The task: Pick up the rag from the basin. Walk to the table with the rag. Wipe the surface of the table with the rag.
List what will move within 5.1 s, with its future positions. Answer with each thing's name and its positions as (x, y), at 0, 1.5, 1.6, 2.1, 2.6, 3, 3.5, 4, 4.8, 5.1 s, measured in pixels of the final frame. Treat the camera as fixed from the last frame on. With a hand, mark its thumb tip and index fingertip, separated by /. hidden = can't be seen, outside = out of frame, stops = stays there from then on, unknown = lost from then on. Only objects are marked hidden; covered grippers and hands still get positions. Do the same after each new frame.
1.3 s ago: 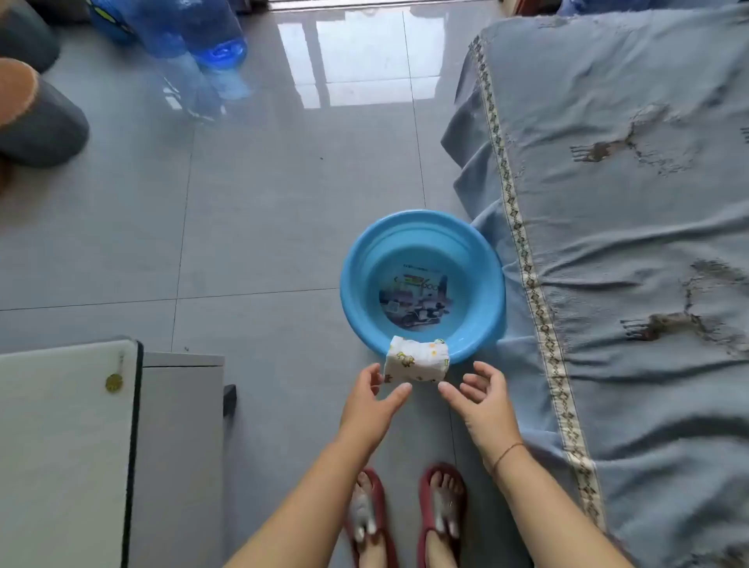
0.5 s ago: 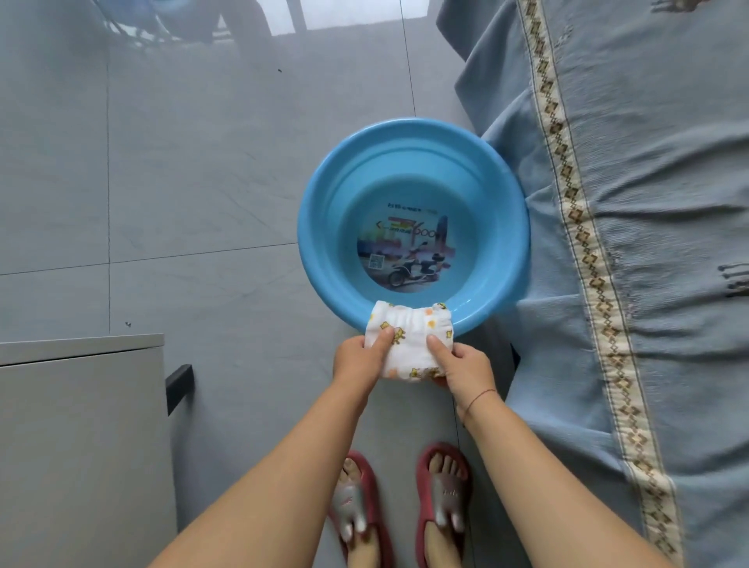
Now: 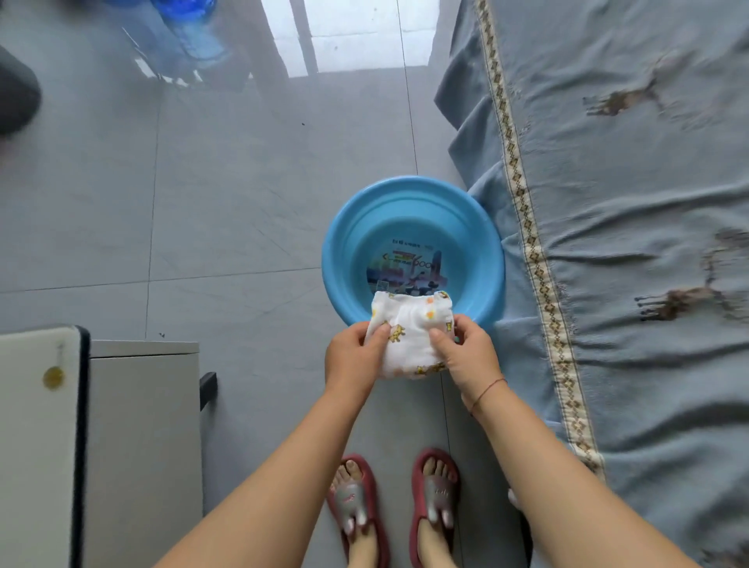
white patterned rag: (411, 335) hidden hidden hidden hidden hidden hidden outside outside outside

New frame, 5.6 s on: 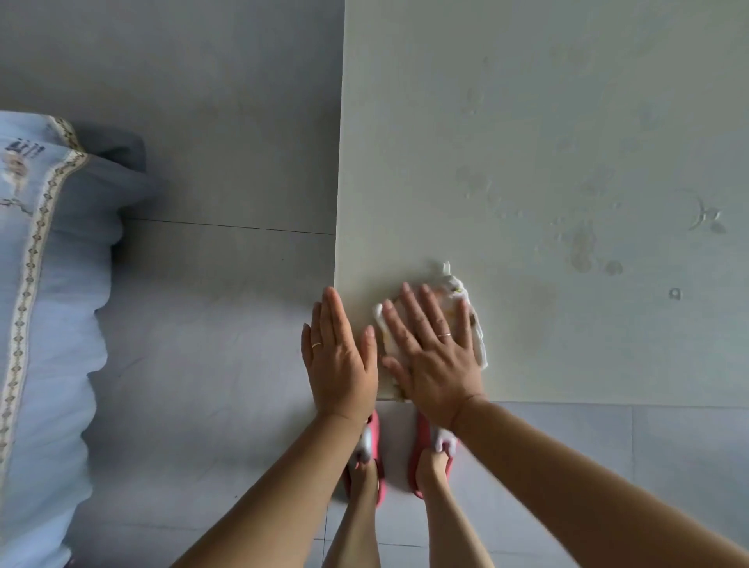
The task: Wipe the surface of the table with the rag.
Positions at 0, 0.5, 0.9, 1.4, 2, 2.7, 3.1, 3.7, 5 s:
white patterned rag: (433, 335) (423, 287) (384, 286) (378, 260) (442, 180) (419, 132) (418, 93) (375, 97) (413, 6)
left hand: (366, 326)/(330, 295) (370, 327)/(332, 295) (372, 324)/(329, 302) (371, 334)/(331, 303) (372, 340)/(329, 302) (394, 173)/(358, 150) (391, 180)/(353, 150) (388, 190)/(353, 161) (405, 83)/(380, 51)
right hand: (385, 353)/(384, 303) (391, 309)/(375, 269) (346, 304)/(334, 262) (345, 283)/(329, 244) (404, 191)/(399, 153) (380, 133)/(382, 95) (382, 94)/(387, 55) (343, 115)/(327, 77) (376, 2)/outside

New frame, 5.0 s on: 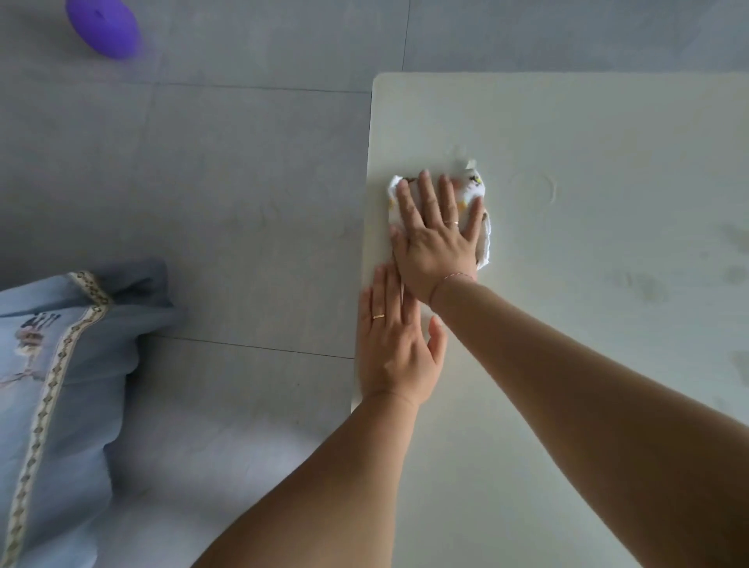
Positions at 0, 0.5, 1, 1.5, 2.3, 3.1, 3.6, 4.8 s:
white patterned rag: (440, 223) (411, 202) (413, 152) (408, 117) (580, 165) (558, 250) (604, 281) (540, 390)
left hand: (430, 316)/(402, 270) (429, 320)/(404, 273) (426, 318)/(401, 269) (425, 320)/(401, 271) (424, 319)/(401, 270) (425, 319)/(402, 270) (427, 319)/(405, 270) (467, 479)/(445, 416)
right hand: (398, 221)/(406, 178) (373, 218)/(369, 174) (374, 173)/(366, 134) (374, 133)/(366, 99) (534, 157)/(559, 120) (511, 259)/(518, 215) (555, 275)/(579, 233) (501, 404)/(495, 351)

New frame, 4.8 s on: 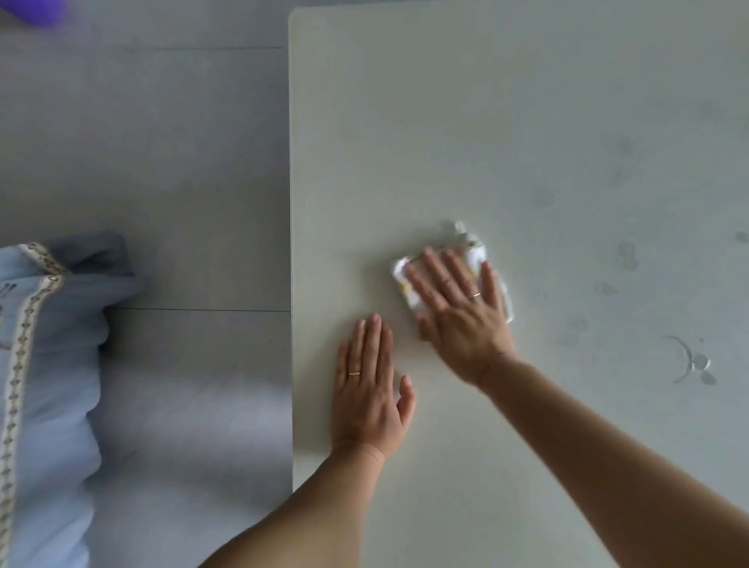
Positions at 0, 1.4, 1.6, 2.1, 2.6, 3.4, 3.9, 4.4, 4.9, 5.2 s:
white patterned rag: (454, 290) (483, 457) (511, 474) (490, 551) (552, 566) (666, 461) (606, 397) (576, 365) (554, 359) (614, 294)
left hand: (399, 375)/(378, 327) (382, 486)/(361, 435) (385, 490)/(361, 437) (384, 489)/(361, 440) (398, 484)/(372, 439) (517, 462)/(492, 415) (517, 467)/(488, 413) stops
right hand: (422, 307)/(416, 262) (452, 476)/(442, 428) (465, 479)/(479, 426) outside/(455, 513) (502, 567)/(524, 519) (615, 458)/(635, 412) (559, 404)/(571, 356) (534, 384)/(536, 332) (516, 383)/(510, 331) (565, 303)/(584, 251)

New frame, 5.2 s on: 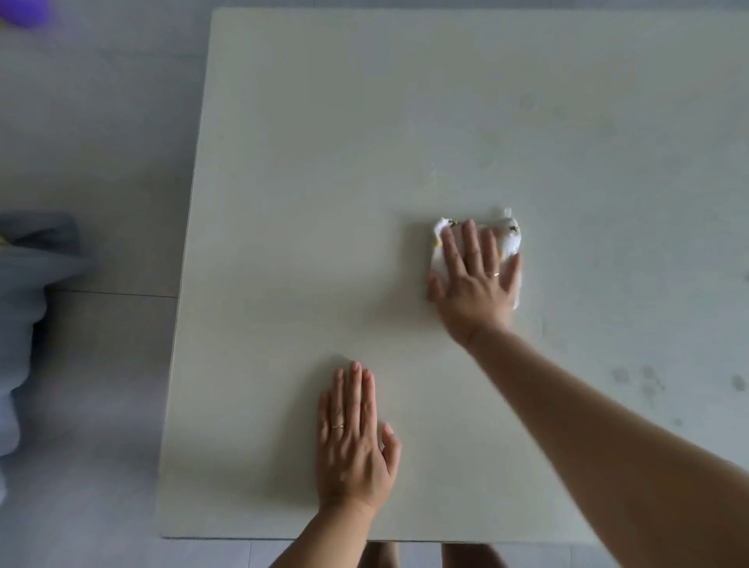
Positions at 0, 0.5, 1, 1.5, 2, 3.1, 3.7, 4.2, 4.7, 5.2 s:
white patterned rag: (476, 263) (455, 254) (432, 234) (410, 204) (421, 173) (472, 47) (443, 38) (537, 29) (546, 71) (562, 115)
left hand: (380, 425)/(359, 374) (376, 420)/(359, 375) (382, 265)/(360, 232) (381, 270)/(359, 233) (381, 269)/(359, 232) (407, 172)/(382, 139) (407, 176)/(383, 142) (407, 176)/(383, 144) (413, 175)/(385, 146) (464, 225)/(439, 188)
right hand: (435, 272)/(452, 225) (413, 262)/(429, 217) (399, 249)/(401, 206) (379, 220)/(376, 181) (392, 202)/(382, 160) (441, 52)/(445, 21) (406, 32)/(418, 5) (502, 7)/outside (509, 75)/(524, 39) (523, 122)/(542, 82)

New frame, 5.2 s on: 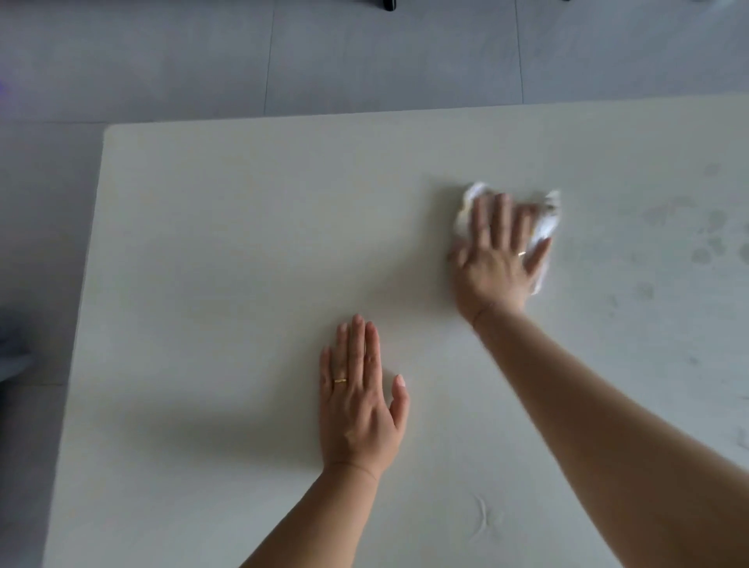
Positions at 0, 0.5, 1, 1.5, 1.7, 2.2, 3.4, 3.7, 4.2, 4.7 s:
white patterned rag: (506, 238) (474, 292) (470, 355) (456, 423) (545, 407) (560, 461) outside outside outside outside
left hand: (394, 379)/(366, 329) (392, 378)/(365, 328) (395, 403)/(374, 350) (418, 502)/(393, 441) (416, 506)/(393, 441) (407, 504)/(391, 442) outside outside outside outside
right hand: (462, 245)/(481, 199) (436, 306)/(449, 253) (430, 369)/(437, 317) (419, 444)/(418, 390) (506, 419)/(507, 364) (522, 470)/(529, 412) outside outside outside outside

